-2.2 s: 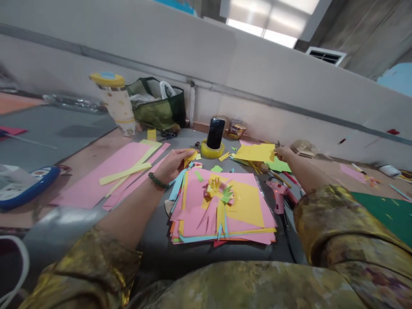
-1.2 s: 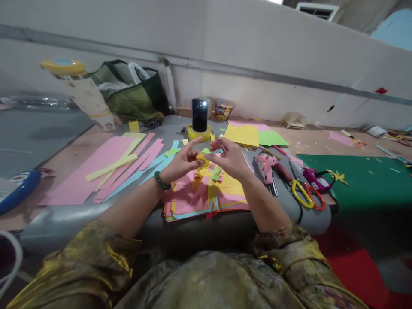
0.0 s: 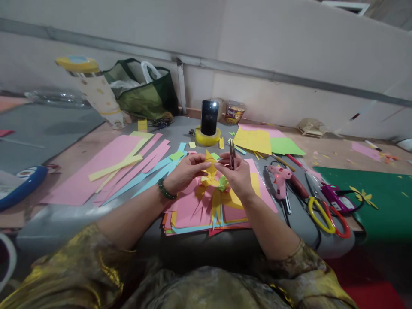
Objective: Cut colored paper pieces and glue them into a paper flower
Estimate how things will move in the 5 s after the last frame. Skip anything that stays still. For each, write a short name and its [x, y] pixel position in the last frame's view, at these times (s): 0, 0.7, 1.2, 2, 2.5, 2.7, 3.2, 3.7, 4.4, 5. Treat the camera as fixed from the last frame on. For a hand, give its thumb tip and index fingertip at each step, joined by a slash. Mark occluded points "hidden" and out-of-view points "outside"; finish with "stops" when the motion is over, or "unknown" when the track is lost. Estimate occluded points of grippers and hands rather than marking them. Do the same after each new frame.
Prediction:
small dark thread snips: [232, 154] [215, 162] [215, 162] [215, 161] [215, 161] [215, 161] [215, 163] [214, 164] stops
left hand: [216, 164]/[210, 164] [212, 158]/[208, 162] [212, 158]/[209, 163] [212, 159]/[210, 162] [212, 158]/[209, 164] [212, 159]/[209, 164] [211, 162]/[209, 166] [213, 164]/[208, 169] [212, 164]/[207, 168] [213, 169]/[206, 173]
right hand: [212, 162]/[219, 158] [214, 159]/[218, 171] [214, 160]/[217, 171] [215, 160]/[219, 172] [214, 161]/[220, 173] [214, 161]/[219, 173] [214, 161]/[220, 174] [213, 162]/[218, 175] stops

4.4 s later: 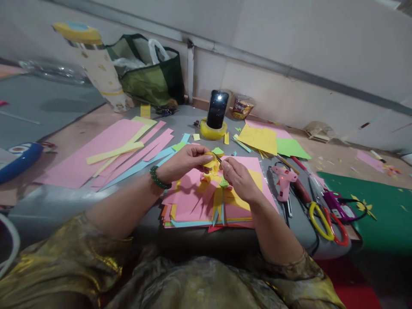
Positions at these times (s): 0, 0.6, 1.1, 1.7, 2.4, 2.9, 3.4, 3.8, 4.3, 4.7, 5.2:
small yellow paper cutout: [212, 160] [213, 160] [212, 160] [212, 160] [212, 160] [211, 161] [212, 160] [211, 162] [215, 162] [215, 165] [209, 149]
small dark thread snips: [220, 160] [218, 161] [216, 161] [216, 162] [216, 163] [215, 163] [216, 164] [218, 162] [237, 155] [236, 155] [221, 157]
left hand: [219, 159]/[212, 163] [220, 165]/[211, 169] [219, 167]/[208, 170] [216, 168]/[206, 171] [216, 168]/[206, 171] [216, 169]/[203, 173] [215, 170]/[203, 173] [217, 170]/[204, 173] [219, 160]/[217, 165] [220, 172]/[213, 168] [220, 155]/[213, 150]
right hand: [220, 159]/[224, 172] [219, 162]/[224, 174] [218, 164]/[222, 175] [218, 165]/[221, 175] [218, 165]/[221, 175] [217, 166]/[222, 176] [218, 165]/[222, 175] [220, 163]/[224, 173] [222, 163]/[231, 162] [220, 162]/[232, 162] [221, 156]/[218, 167]

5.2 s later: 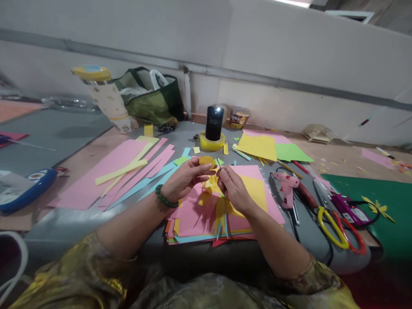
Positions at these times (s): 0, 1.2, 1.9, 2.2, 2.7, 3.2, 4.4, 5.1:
small yellow paper cutout: [207, 161] [210, 167] [211, 168] [211, 168] [213, 175] [215, 172] [218, 174] [219, 174]
small dark thread snips: [220, 168] [220, 169] [220, 171] [223, 167] [225, 177] [228, 175] [237, 165] [236, 165]
left hand: [218, 166]/[211, 163] [219, 171]/[212, 168] [219, 171]/[213, 168] [219, 170]/[212, 169] [219, 173]/[217, 179] [222, 176]/[221, 181] [219, 175]/[217, 184] [220, 175]/[214, 182]
right hand: [219, 167]/[218, 178] [219, 166]/[220, 182] [218, 168]/[221, 182] [220, 169]/[224, 180] [219, 181]/[214, 180] [216, 177]/[216, 180] [216, 175]/[225, 170] [217, 176]/[223, 170]

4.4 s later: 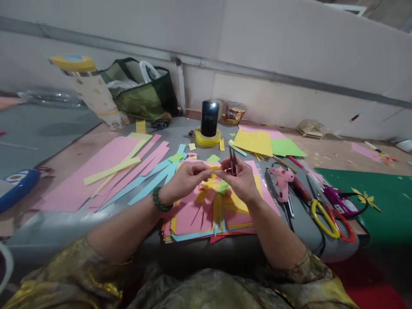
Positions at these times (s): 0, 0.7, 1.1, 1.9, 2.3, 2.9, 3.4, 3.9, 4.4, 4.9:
small dark thread snips: [233, 160] [233, 161] [230, 165] [225, 168] [229, 163] [229, 164] [228, 164] [229, 163] stops
left hand: [215, 172]/[213, 180] [216, 171]/[210, 179] [213, 171]/[210, 177] [218, 175]/[211, 179] [216, 175]/[216, 174] [216, 173]/[216, 169] [217, 176]/[218, 170] [217, 165]/[212, 173] [218, 172]/[216, 173] [219, 175]/[216, 174]
right hand: [212, 171]/[221, 166] [213, 173]/[219, 166] [215, 171]/[217, 168] [211, 176]/[214, 179] [210, 171]/[216, 173] [210, 171]/[217, 174] [210, 173]/[215, 173] [214, 172]/[216, 175] stops

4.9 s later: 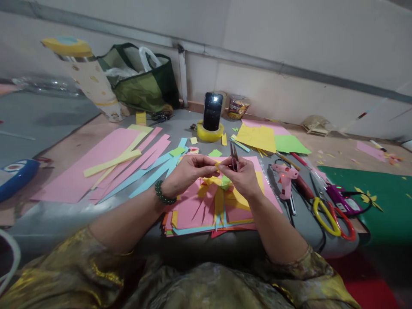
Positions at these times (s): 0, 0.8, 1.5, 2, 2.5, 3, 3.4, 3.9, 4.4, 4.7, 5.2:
small yellow paper cutout: [218, 167] [218, 164] [219, 160] [219, 161] [218, 160] [216, 161] [216, 162] [215, 162] [213, 159] [215, 163] [214, 164]
small dark thread snips: [235, 157] [239, 155] [240, 154] [241, 154] [243, 156] [238, 159] [239, 156] [241, 155] [225, 156] [236, 159] [228, 154]
left hand: [222, 170]/[219, 169] [225, 167]/[215, 169] [220, 166]/[216, 167] [221, 166]/[214, 166] [223, 165]/[216, 167] [221, 161]/[211, 167] [221, 162]/[211, 168] [221, 161]/[211, 164] [220, 163]/[213, 159] [222, 167]/[217, 167] [220, 163]/[213, 166]
right hand: [216, 165]/[221, 168] [218, 162]/[226, 159] [220, 158]/[227, 158] [220, 159]/[227, 159] [220, 158]/[227, 160] [217, 162]/[222, 162] [218, 162]/[225, 164] [221, 159]/[225, 161] [225, 155]/[212, 157] [217, 163]/[220, 168] [222, 157]/[217, 167]

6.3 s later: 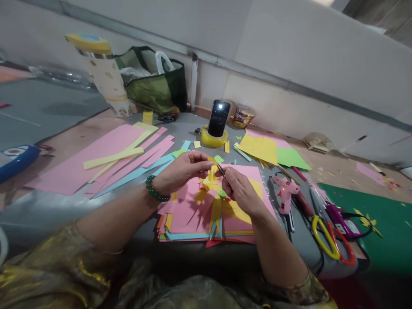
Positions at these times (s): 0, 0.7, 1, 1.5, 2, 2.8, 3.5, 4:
small yellow paper cutout: [212, 162] [214, 165] [213, 164] [212, 166] [215, 171] [218, 172] stops
left hand: [219, 166]/[212, 166] [220, 170]/[214, 169] [218, 169]/[211, 169] [217, 171]/[208, 171] [222, 178]/[213, 171] [226, 176]/[217, 178] stops

